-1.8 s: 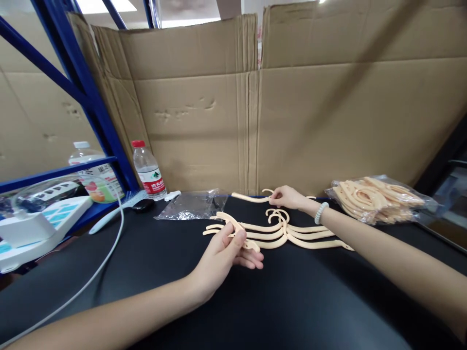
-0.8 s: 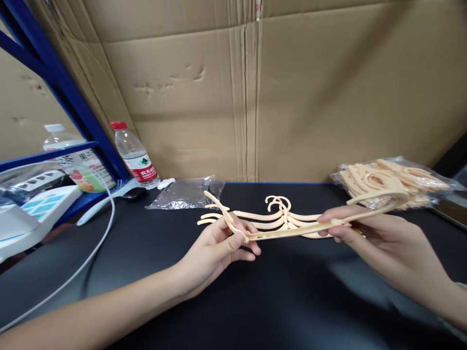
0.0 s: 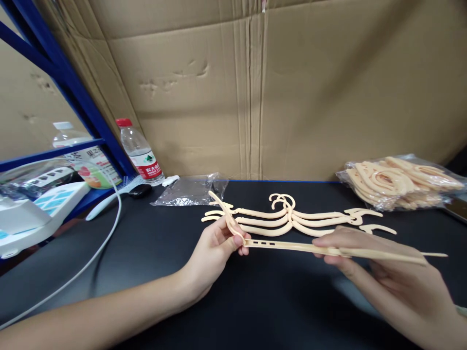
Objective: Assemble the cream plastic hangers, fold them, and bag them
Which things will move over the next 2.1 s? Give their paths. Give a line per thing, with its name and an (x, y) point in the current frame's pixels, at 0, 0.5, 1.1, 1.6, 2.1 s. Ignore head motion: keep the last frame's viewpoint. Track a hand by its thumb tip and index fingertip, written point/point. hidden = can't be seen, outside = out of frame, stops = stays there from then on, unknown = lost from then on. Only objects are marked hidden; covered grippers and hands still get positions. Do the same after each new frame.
cream folding plastic hanger: (333, 251) (343, 236) (343, 242) (336, 241) (321, 218)
left hand: (251, 233)/(239, 236) (253, 233)/(243, 236) (258, 245)/(245, 245) (254, 234)/(242, 239) (270, 267)/(263, 283)
right hand: (332, 259)/(321, 255) (342, 244)/(331, 245) (342, 250)/(332, 255) (331, 244)/(323, 240) (320, 216)/(323, 200)

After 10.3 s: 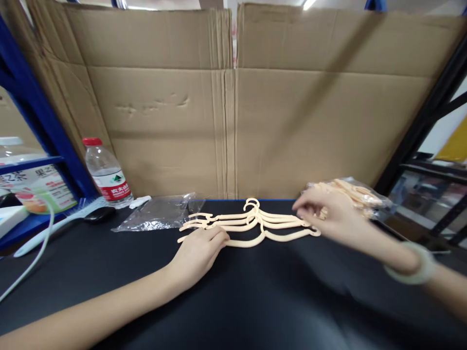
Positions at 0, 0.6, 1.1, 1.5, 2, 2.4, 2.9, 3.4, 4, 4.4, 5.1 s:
cream folding plastic hanger: (261, 234) (263, 236) (256, 231) (260, 219) (269, 260) (251, 263) stops
left hand: (225, 241)/(228, 245) (221, 246)/(227, 241) (217, 239)/(226, 234) (227, 235)/(225, 223) (235, 236)/(232, 228) (240, 243)/(236, 239) (241, 262)/(250, 245) (245, 288)/(259, 259) (247, 288)/(259, 257) (247, 289)/(260, 256) (219, 240)/(227, 227)
right hand: (298, 214)/(296, 212) (302, 233)/(297, 232) (302, 229)/(297, 232) (300, 227)/(299, 214) (295, 228)/(292, 229) (264, 272)/(260, 265) (273, 276)/(255, 258) (279, 285)/(259, 275) (280, 282)/(257, 269) (280, 283)/(257, 270) (295, 232)/(290, 228)

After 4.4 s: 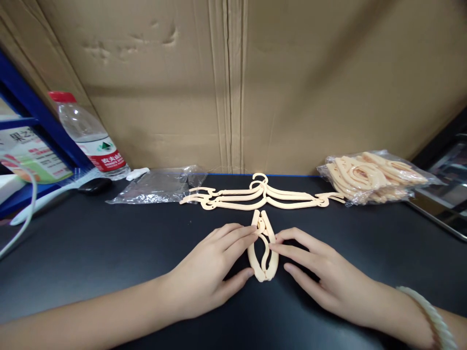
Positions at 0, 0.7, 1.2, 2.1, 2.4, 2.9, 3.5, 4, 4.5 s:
cream folding plastic hanger: (266, 201) (265, 203) (265, 194) (267, 187) (268, 191) (268, 218) (269, 266) (274, 261) (279, 264)
left hand: (251, 271)/(268, 237) (220, 216)/(229, 202) (222, 212)/(224, 200) (223, 213)/(229, 200) (222, 211)/(227, 203) (221, 198)/(221, 188) (257, 226)/(250, 217) (261, 242)/(258, 227) (267, 251)/(266, 238)
right hand: (290, 267)/(264, 251) (307, 210)/(301, 205) (309, 206)/(309, 207) (318, 202)/(314, 201) (319, 202)/(319, 196) (321, 201)/(317, 188) (283, 257)/(268, 248) (284, 265)/(282, 261) (284, 262)/(289, 265)

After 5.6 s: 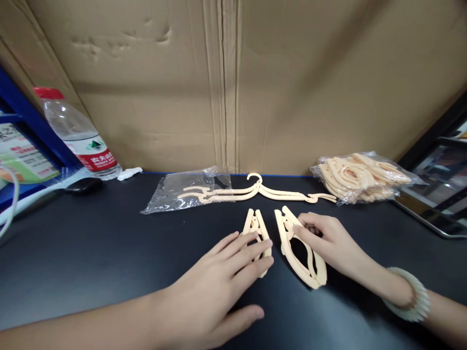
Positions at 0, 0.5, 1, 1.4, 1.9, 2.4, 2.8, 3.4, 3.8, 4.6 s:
cream folding plastic hanger: (256, 241) (253, 242) (246, 238) (244, 236) (244, 235) (242, 239) stops
cream folding plastic hanger: (302, 250) (292, 251) (279, 242) stops
cream folding plastic hanger: (258, 192) (258, 192) (258, 192) (258, 192) (258, 192) (258, 192) (258, 192) (258, 192) (262, 193) (277, 171)
empty clear plastic bag: (185, 191) (185, 191) (185, 191) (185, 191) (185, 191) (183, 186) (152, 185) (139, 190) stops
left hand: (255, 308)/(276, 261) (248, 322)/(276, 271) (248, 310)/(272, 263) (240, 299)/(261, 243) (236, 310)/(257, 248) (212, 219)/(202, 190) (190, 204)/(172, 181) (216, 233)/(233, 228) (217, 235)/(236, 230) (215, 215)/(206, 181)
right hand: (292, 225)/(309, 242) (300, 277)/(286, 242) (286, 281)/(265, 245) (282, 276)/(266, 234) (283, 272)/(267, 240) (309, 199)/(301, 197) (306, 203)/(301, 198) (301, 207)/(293, 199) (302, 203)/(301, 204) (328, 191)/(325, 192)

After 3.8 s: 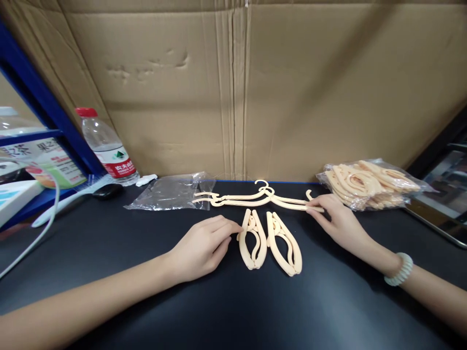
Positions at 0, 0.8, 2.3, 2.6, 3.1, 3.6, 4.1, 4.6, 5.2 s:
cream folding plastic hanger: (270, 198) (284, 178) (270, 240) (275, 272) (276, 270) (278, 274) (270, 291) (223, 237) (228, 241)
left hand: (229, 237)/(246, 233) (228, 218)/(218, 187) (235, 220)/(229, 220) (264, 256)/(257, 252) (265, 258)/(257, 257) (269, 264)/(268, 261) (274, 260)/(265, 263) (231, 218)/(221, 225) (238, 303)/(242, 245)
right hand: (309, 209)/(308, 210) (334, 197)/(331, 198) (318, 213)/(313, 200) (303, 260)/(293, 253) (302, 295)/(275, 268) (302, 310)/(273, 275) (308, 339)/(279, 283) (304, 250)/(288, 234) (294, 307)/(268, 252)

